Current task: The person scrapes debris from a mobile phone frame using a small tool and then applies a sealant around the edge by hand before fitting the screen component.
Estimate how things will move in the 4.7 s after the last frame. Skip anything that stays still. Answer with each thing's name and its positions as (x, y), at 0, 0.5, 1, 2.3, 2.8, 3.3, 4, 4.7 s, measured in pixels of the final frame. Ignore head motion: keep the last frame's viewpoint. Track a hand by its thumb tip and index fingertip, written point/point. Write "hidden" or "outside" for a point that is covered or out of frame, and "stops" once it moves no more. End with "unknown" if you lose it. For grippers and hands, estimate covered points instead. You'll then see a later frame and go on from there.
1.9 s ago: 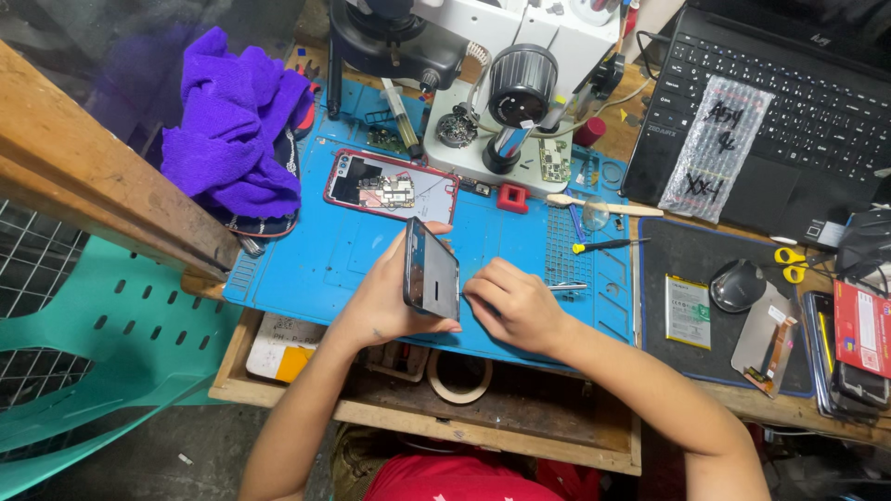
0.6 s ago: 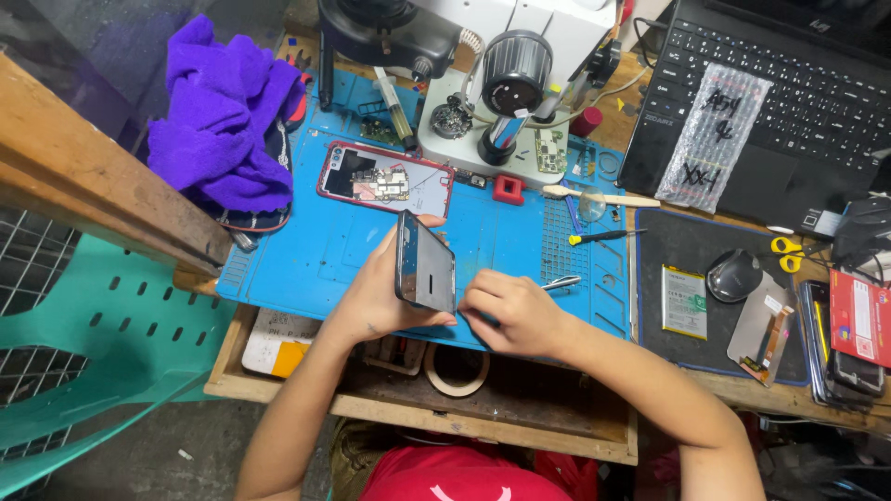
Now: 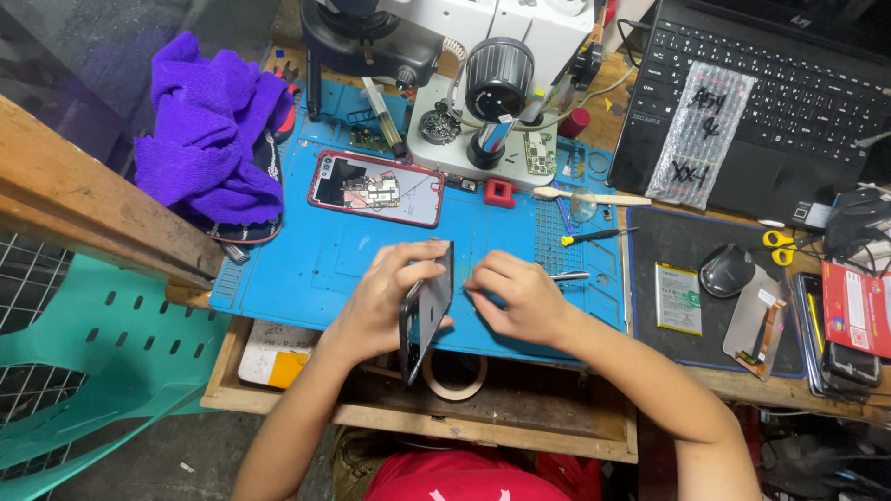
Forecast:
black and grey phone frame: (426, 309) (419, 320) (423, 324) (430, 327) stops
left hand: (451, 326)/(438, 266) (452, 320)/(429, 284) (454, 321)/(432, 291) (458, 318)/(436, 294) stops

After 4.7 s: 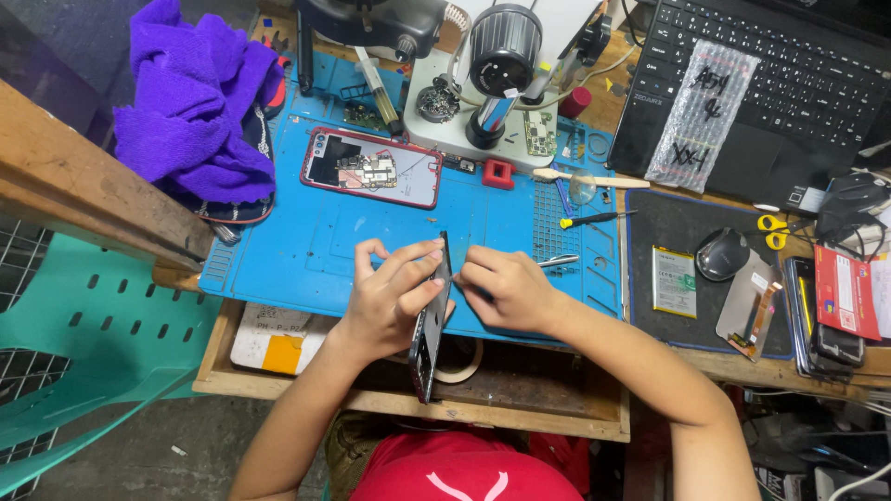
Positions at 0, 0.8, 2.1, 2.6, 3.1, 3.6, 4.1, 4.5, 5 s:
black and grey phone frame: (430, 317) (430, 318) (430, 318) (429, 318) (430, 316) (420, 296) (427, 285) (428, 280) (432, 276)
left hand: (452, 302)/(439, 283) (452, 302)/(439, 286) (453, 305)/(439, 287) (453, 304)/(441, 288) (456, 304)/(434, 280) (454, 326)/(430, 247) (453, 327)/(437, 237) (450, 332)/(443, 232) (451, 336)/(444, 223)
right hand: (464, 286)/(467, 282) (465, 289)/(468, 284) (468, 281)/(473, 278) (466, 286)/(470, 283) (468, 270)/(474, 261) (469, 281)/(454, 268) (470, 287)/(454, 277) (469, 277)/(463, 269) (463, 274)/(460, 266)

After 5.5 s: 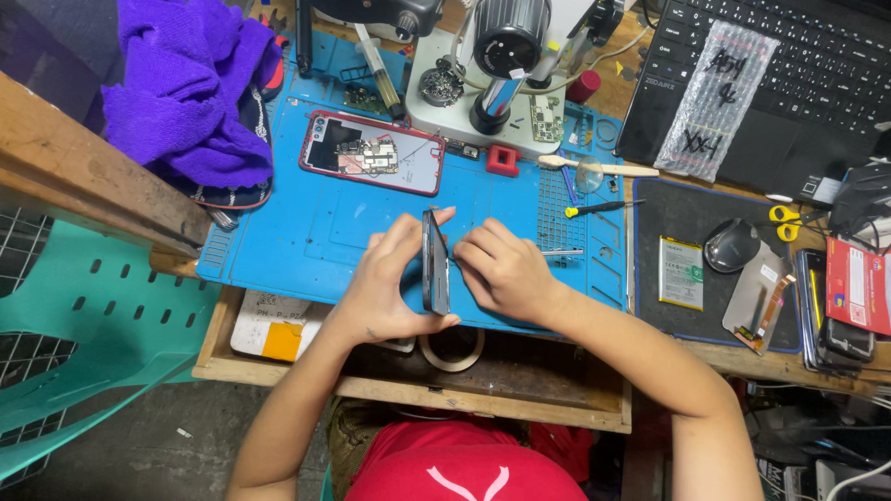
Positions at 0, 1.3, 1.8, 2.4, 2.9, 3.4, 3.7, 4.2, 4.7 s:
silver-handled precision knife: (517, 255) (518, 260) (515, 256) (517, 263) (516, 258) (515, 258) (518, 263) (515, 261) (518, 284)
left hand: (453, 325)/(452, 215) (453, 325)/(444, 230) (454, 323)/(436, 239) stops
right hand: (464, 265)/(458, 255) (456, 272)/(444, 259) (455, 261)/(449, 250) (457, 278)/(445, 263) (457, 262)/(451, 251) (457, 271)/(447, 259) (459, 268)/(449, 259) (456, 264)/(446, 252) (458, 299)/(450, 290)

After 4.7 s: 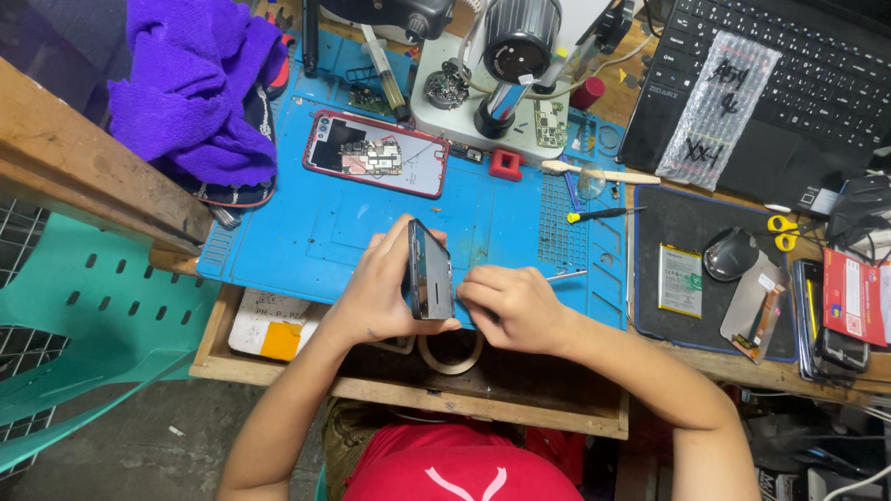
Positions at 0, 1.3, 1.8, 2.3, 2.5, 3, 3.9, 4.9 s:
silver-handled precision knife: (521, 285) (521, 291) (525, 288) (521, 289) (522, 288) (548, 285) (521, 282) (524, 302)
right hand: (460, 300)/(452, 291) (458, 304)/(450, 290) (464, 300)/(455, 291) (460, 298)/(452, 289) (462, 300)/(454, 289) (497, 300)/(485, 284) (465, 288)/(464, 280) (471, 314)/(468, 305)

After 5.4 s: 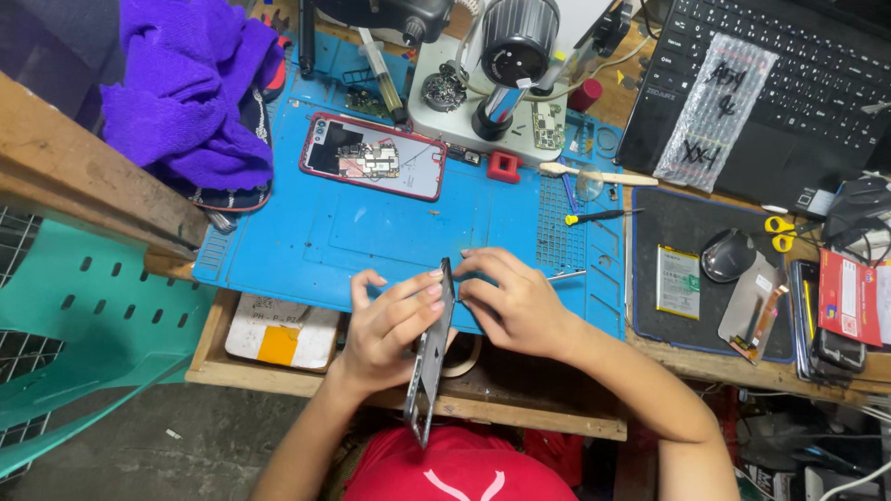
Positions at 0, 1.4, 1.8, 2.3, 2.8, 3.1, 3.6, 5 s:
black and grey phone frame: (430, 352) (440, 357) (441, 360) (445, 367) (446, 368) (448, 369) (445, 368) (441, 362)
silver-handled precision knife: (521, 285) (522, 292) (521, 304) (525, 334) (531, 307) (524, 311) (522, 315) (525, 336)
left hand: (451, 329)/(440, 308) (447, 329)/(440, 324) (445, 330)/(439, 331) (446, 339)/(447, 346) (449, 336)/(445, 345) (453, 337)/(447, 349) (448, 341)/(444, 348) (435, 331)/(444, 334)
right hand: (469, 302)/(467, 292) (472, 304)/(462, 296) (471, 317)/(462, 307) (469, 344)/(460, 334) (475, 308)/(473, 300) (469, 314)/(467, 308) (468, 316)/(466, 308) (471, 333)/(468, 324)

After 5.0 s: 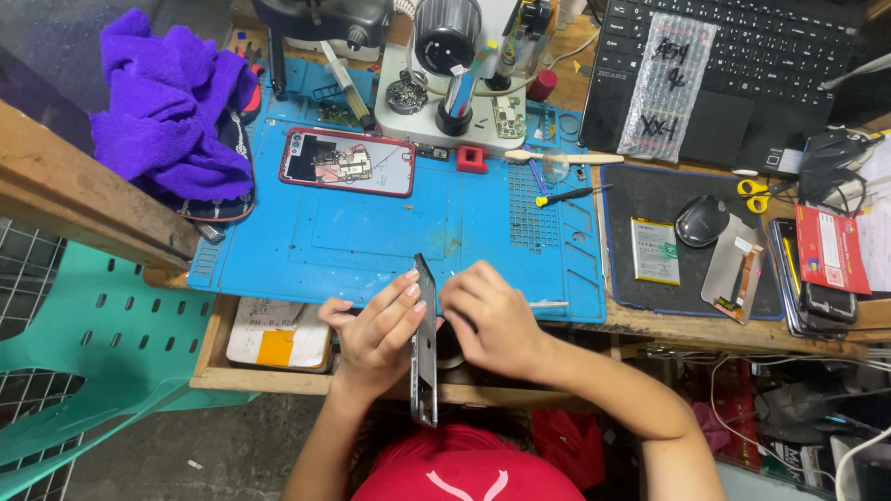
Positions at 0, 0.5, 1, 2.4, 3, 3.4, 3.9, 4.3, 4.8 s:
black and grey phone frame: (425, 340) (420, 339) (423, 337) (418, 292) (418, 308) (410, 300) (436, 314) stops
silver-handled precision knife: (503, 309) (501, 290) (501, 309) (515, 257) (509, 265) stops
left hand: (419, 314)/(423, 311) (416, 312)/(419, 305) (416, 314)/(417, 308) (456, 323)/(384, 279) (420, 329)/(361, 312) (479, 361)/(353, 300) (464, 365)/(443, 347) (454, 380)/(460, 371) (451, 382)/(451, 362)
right hand: (452, 312)/(448, 303) (447, 291)/(443, 282) (447, 310)/(442, 301) (463, 262)/(460, 252) (461, 276)/(458, 268) (460, 285)/(448, 265) (464, 278)/(452, 262) (462, 270)/(455, 259) (458, 272)/(452, 262)

